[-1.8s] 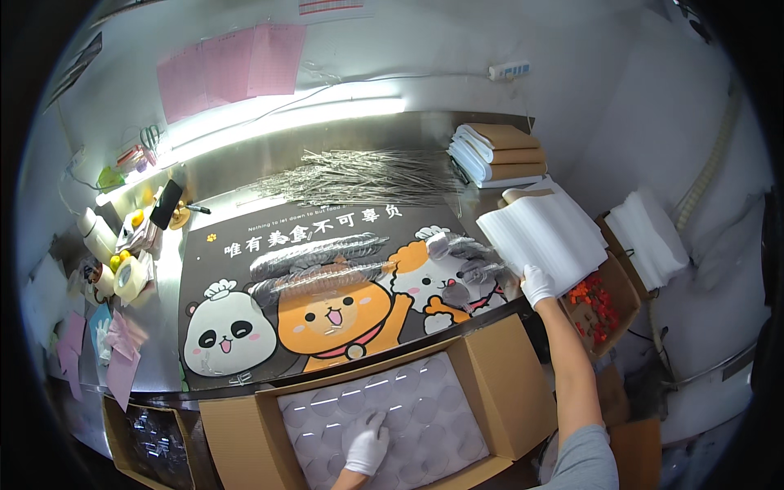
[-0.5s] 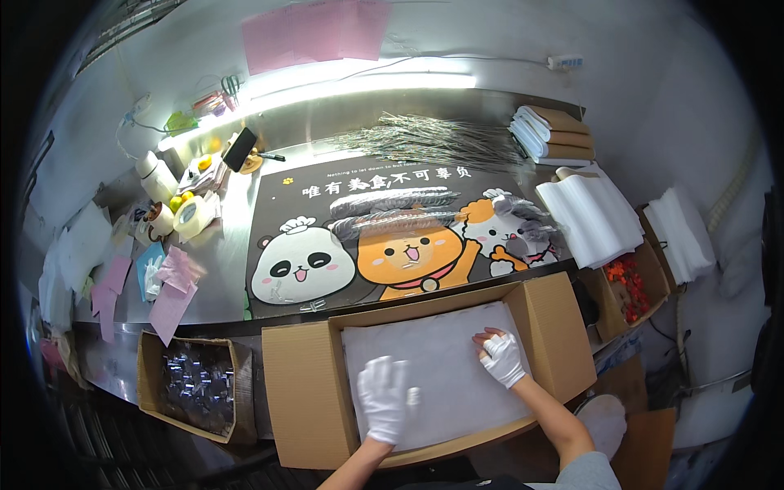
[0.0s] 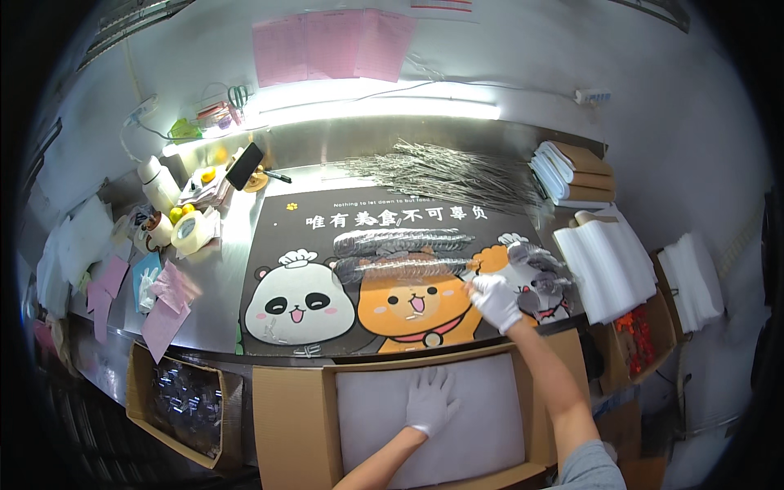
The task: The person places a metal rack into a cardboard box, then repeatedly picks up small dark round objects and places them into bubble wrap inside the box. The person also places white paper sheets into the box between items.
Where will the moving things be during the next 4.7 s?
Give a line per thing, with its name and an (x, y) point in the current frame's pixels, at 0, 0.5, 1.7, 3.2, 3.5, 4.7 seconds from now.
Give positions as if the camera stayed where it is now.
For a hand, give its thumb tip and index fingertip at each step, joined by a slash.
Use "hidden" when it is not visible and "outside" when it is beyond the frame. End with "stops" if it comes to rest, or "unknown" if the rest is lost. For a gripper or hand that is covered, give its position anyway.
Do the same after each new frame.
stack of dark round lenses: (402, 268) (405, 270) (383, 430) (414, 470) (409, 464) (404, 440)
left hand: (457, 399)/(451, 376) (393, 290)/(375, 260) (378, 439)/(387, 411) (410, 456)/(427, 453) (403, 450)/(416, 445) (393, 434)/(402, 423)
right hand: (469, 290)/(468, 288) (437, 261)/(442, 255) (388, 451)/(388, 417) (384, 432)/(386, 408) (472, 417)/(474, 393) (399, 453)/(403, 428)

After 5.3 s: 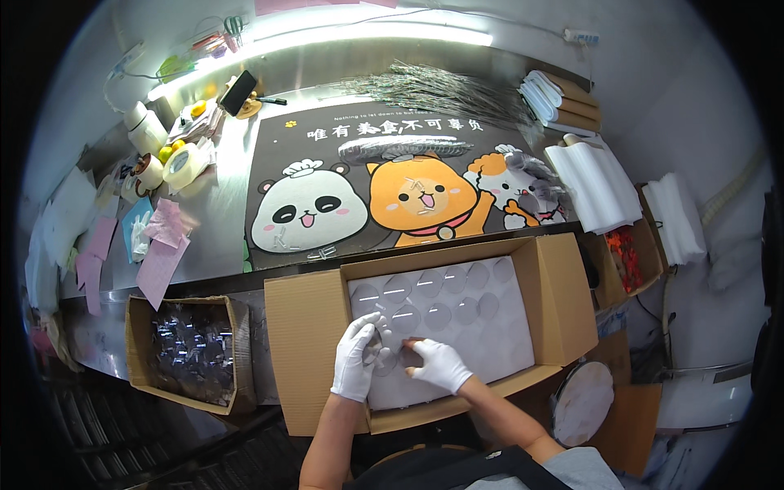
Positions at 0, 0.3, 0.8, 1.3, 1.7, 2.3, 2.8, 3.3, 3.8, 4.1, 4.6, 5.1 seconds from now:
white foam sheet: hidden hidden hidden hidden hidden hidden hidden (596, 183) (591, 188) (591, 187) (597, 180) (499, 309)
stack of dark round lenses: (374, 347) (387, 355) (409, 368) (428, 379) hidden hidden hidden hidden hidden hidden hidden hidden
left hand: (373, 328)/(379, 318) (426, 368)/(416, 352) (442, 357)/(442, 340) (425, 360)/(429, 347) (413, 348)/(417, 336) (427, 336)/(425, 314) (436, 395)/(430, 380) (463, 350)/(458, 338) (470, 325)/(467, 308) (472, 305)/(469, 285) (472, 309)/(468, 287) (427, 331)/(433, 321)
right hand: (410, 371)/(407, 343) (496, 348)/(497, 322) (488, 353)/(497, 349) (415, 393)/(426, 361) (450, 376)/(462, 352) (518, 361)/(521, 340) (488, 376)/(485, 364) (580, 212)/(581, 214) (579, 209)/(580, 207) (576, 209)/(577, 210) (576, 194)/(576, 196) (484, 318)/(483, 283)

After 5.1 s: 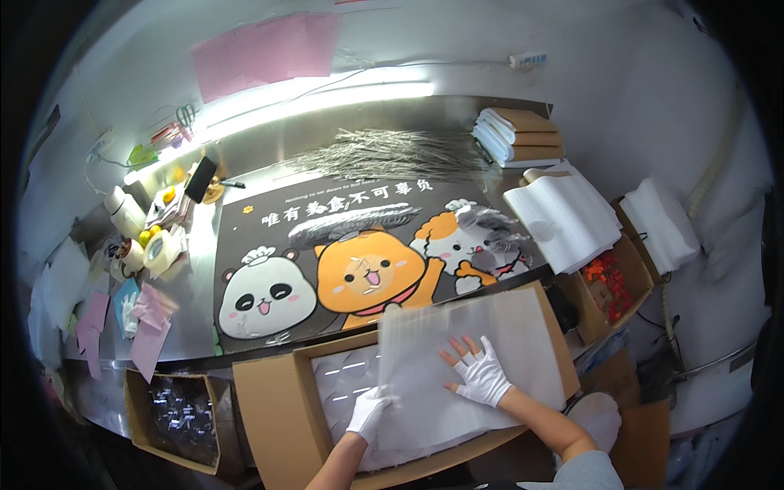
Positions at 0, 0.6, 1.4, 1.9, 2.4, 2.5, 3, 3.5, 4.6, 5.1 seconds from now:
white foam sheet: (466, 370) (415, 392) stops
stack of dark round lenses: (354, 222) (354, 222) (346, 226) (323, 281) (260, 337) (256, 347) (225, 350) (294, 379) (377, 431) (383, 421)
left hand: (391, 400)/(397, 389) (399, 397)/(384, 375) (345, 246)/(337, 223) (310, 275)/(299, 266) (278, 347)/(259, 301) (279, 356)/(252, 309) (295, 370)/(153, 321) (261, 386)/(268, 314) (371, 412)/(379, 403) (376, 408)/(380, 390)
right hand: (448, 383)/(441, 350) (426, 360)/(428, 357) (340, 223)/(352, 210) (336, 267)/(338, 286) (298, 374)/(299, 368) (287, 383)/(286, 373) (311, 384)/(325, 387) (330, 407)/(369, 391) (408, 361)/(400, 339) (384, 429)/(383, 401)

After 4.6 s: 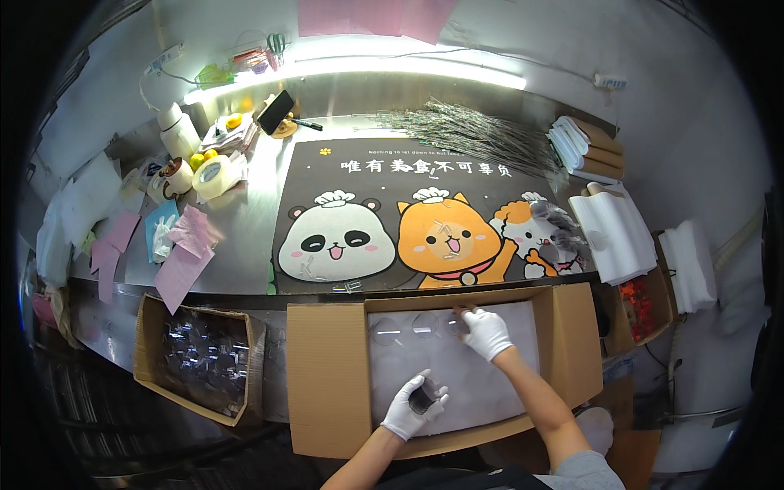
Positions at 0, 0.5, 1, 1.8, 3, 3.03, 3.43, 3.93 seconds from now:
stack of dark round lenses: (421, 398) (433, 387) (409, 394) (410, 372) (426, 399) (426, 401) (424, 424) (444, 397)
left hand: (420, 378)/(427, 371) (428, 375)/(434, 357) (400, 376)/(411, 366) (423, 374)/(420, 363) (422, 384)/(427, 367) (422, 385)/(429, 371) (427, 405)/(437, 401) (434, 384)/(439, 371)
right hand: (460, 334)/(459, 311) (433, 397)/(436, 369) (426, 369)/(432, 346) (451, 345)/(449, 340) (430, 406)/(435, 379) (435, 400)/(441, 375) (420, 370)/(426, 348) (447, 407)/(450, 379)

